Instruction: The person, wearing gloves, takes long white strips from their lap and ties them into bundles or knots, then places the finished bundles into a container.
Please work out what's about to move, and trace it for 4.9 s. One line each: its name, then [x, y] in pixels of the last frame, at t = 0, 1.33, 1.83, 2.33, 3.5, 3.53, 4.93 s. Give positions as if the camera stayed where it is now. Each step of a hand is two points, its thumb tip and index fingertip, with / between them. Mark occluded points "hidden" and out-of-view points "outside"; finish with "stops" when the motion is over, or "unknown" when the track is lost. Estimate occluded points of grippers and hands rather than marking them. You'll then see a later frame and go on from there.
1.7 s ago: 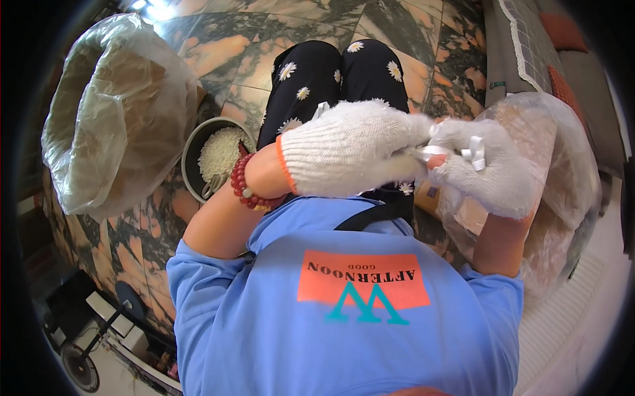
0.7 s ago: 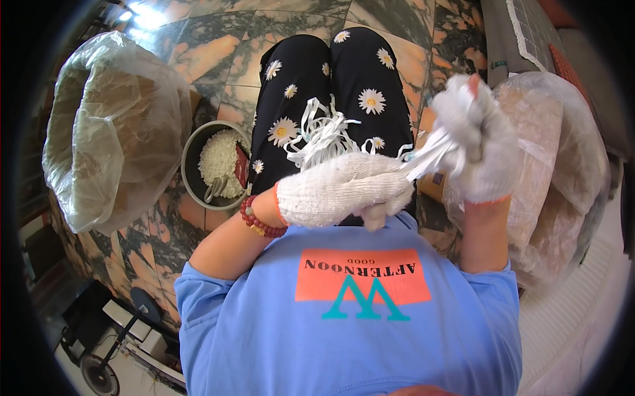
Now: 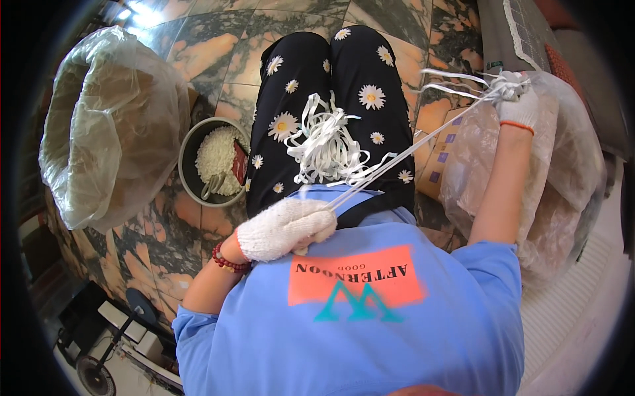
tangled pile of white strips: [324, 144] [324, 144] [324, 144] [324, 144] [324, 144] [324, 144] [316, 128]
bunch of white strips: hidden hidden hidden [369, 149] [422, 151] [422, 149] [427, 183]
left hand: [332, 213]/[312, 238] [297, 134]/[315, 123] [204, 145]/[210, 141] [222, 132]/[219, 123] [358, 184]/[350, 207] [355, 186]/[345, 210] [341, 136]/[360, 157]

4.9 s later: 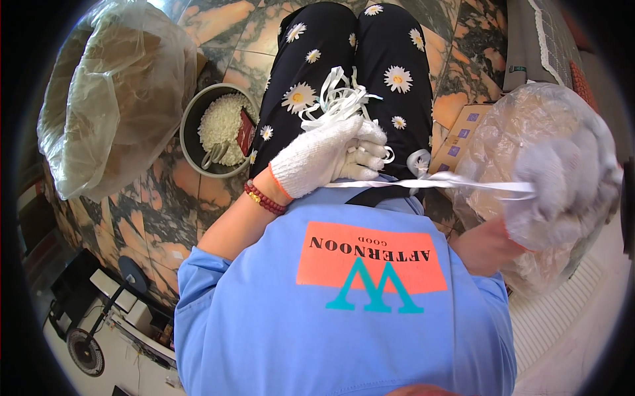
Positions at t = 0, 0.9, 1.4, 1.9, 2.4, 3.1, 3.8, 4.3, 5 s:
tangled pile of white strips: [339, 103] [351, 125] stops
bunch of white strips: [456, 183] [404, 147] [444, 142] [407, 162] [501, 140] [403, 124] [404, 147] [529, 166] [547, 232]
left hand: [364, 116]/[381, 141] [374, 148]/[382, 113] [389, 175]/[376, 182] [389, 172]/[371, 196] [325, 149]/[327, 171] [370, 151]/[375, 119] [377, 155]/[367, 171] [336, 172]/[332, 186] [215, 119]/[219, 116]
right hand: [611, 193]/[609, 170] [410, 147]/[409, 146] [486, 116]/[465, 120] [416, 161]/[407, 162] [513, 127]/[505, 128] [402, 130]/[397, 121] [401, 163]/[393, 153] [602, 173]/[590, 185] [570, 209]/[571, 199]

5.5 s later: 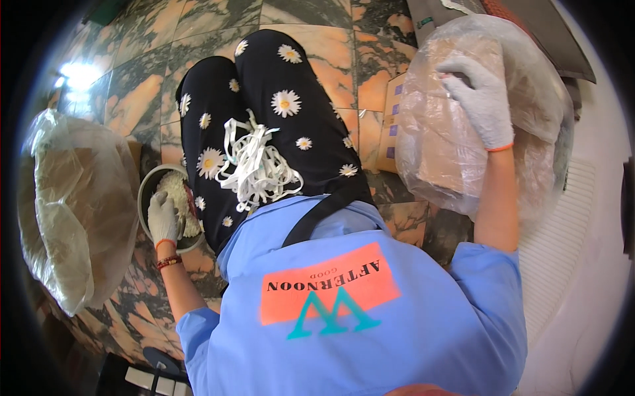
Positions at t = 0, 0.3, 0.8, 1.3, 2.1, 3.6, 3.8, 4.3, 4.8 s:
bunch of white strips: hidden hidden [235, 127] [261, 101] [270, 143] [279, 141] [273, 137] [328, 133] hidden
left hand: [167, 200]/[166, 193] [172, 187]/[176, 185] [182, 163]/[183, 151] [252, 118]/[273, 140] [271, 163]/[272, 152] [237, 197]/[255, 196] [256, 182]/[236, 139] [282, 194]/[279, 206] [232, 177]/[252, 185]
right hand: [449, 78]/[443, 70] [300, 116]/[293, 102] [237, 123]/[233, 120] [264, 82]/[254, 97] [275, 142]/[271, 137] [277, 135]/[274, 130] [278, 146]/[278, 138] [395, 33]/[402, 72] [302, 127]/[304, 108]

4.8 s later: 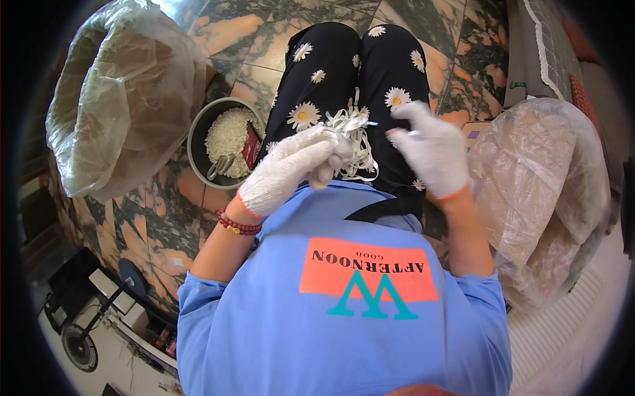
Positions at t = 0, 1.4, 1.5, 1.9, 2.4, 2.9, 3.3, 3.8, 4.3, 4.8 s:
bunch of white strips: hidden [424, 144] [452, 145] [475, 152] [461, 145] [404, 145] [427, 143] [403, 167] [405, 138] [460, 167]
left hand: [329, 138]/[340, 155] [368, 171]/[359, 185] [356, 176]/[339, 194] [337, 172]/[336, 192] [328, 166]/[335, 180] [388, 161]/[390, 139] [370, 162]/[371, 169] [382, 171]/[371, 192] [362, 163]/[357, 189] [357, 134]/[370, 159]
right hand: [399, 127]/[409, 112] [504, 94]/[496, 128] [547, 106]/[541, 137] [577, 134]/[569, 155] [375, 145]/[378, 122] [403, 144]/[401, 139] [481, 109]/[466, 104] [440, 109]/[423, 124] [459, 80]/[453, 112] [572, 121]/[549, 136]

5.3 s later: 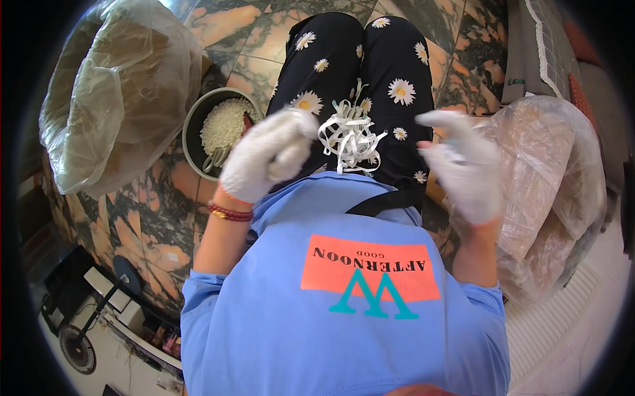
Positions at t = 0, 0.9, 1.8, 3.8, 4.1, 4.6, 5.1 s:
bunch of white strips: [451, 153] [421, 133] [472, 134] [382, 117] [410, 122] [456, 132] [593, 220]
left hand: [294, 121]/[312, 130] [401, 152]/[400, 139] [379, 156]/[372, 174] [323, 114]/[341, 113] [384, 146]/[390, 111] [372, 160]/[362, 169] [317, 127]/[313, 150]
right hand: [431, 148]/[435, 121] [415, 135]/[410, 127] [530, 118]/[515, 105] [382, 117]/[375, 112] [414, 128]/[406, 126] [531, 96]/[506, 87] [609, 233]/[614, 231]

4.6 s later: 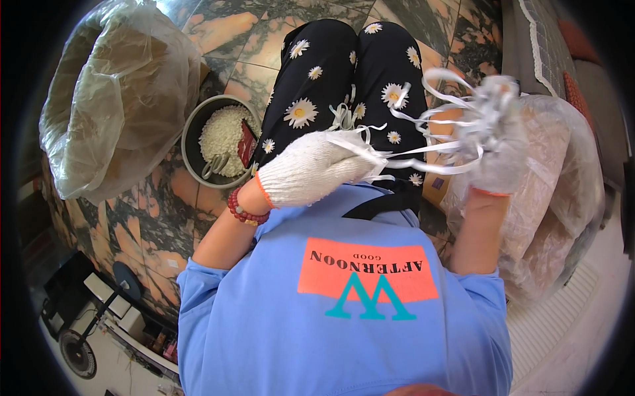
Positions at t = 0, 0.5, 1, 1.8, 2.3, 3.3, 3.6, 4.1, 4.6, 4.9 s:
bunch of white strips: [446, 134] [591, 213] hidden hidden hidden hidden hidden hidden hidden hidden
bunch of white strips: hidden hidden hidden hidden hidden [332, 87] [396, 96] [363, 156] [425, 178] [430, 158]
left hand: [365, 165]/[356, 174] [311, 135]/[308, 157] [312, 120]/[318, 134] [224, 127]/[226, 121] [247, 118]/[239, 107] [327, 85]/[344, 93] [362, 132]/[359, 144] [353, 163]/[348, 173] [353, 219]/[332, 238] [336, 193]/[327, 215]
right hand: [521, 94]/[495, 87] [607, 225]/[613, 223] [570, 231]/[576, 218] [370, 119]/[361, 103] [342, 120]/[346, 112] [382, 118]/[378, 110] [437, 70]/[436, 57] [366, 175]/[355, 156] [533, 109]/[524, 146] [548, 105]/[537, 141]

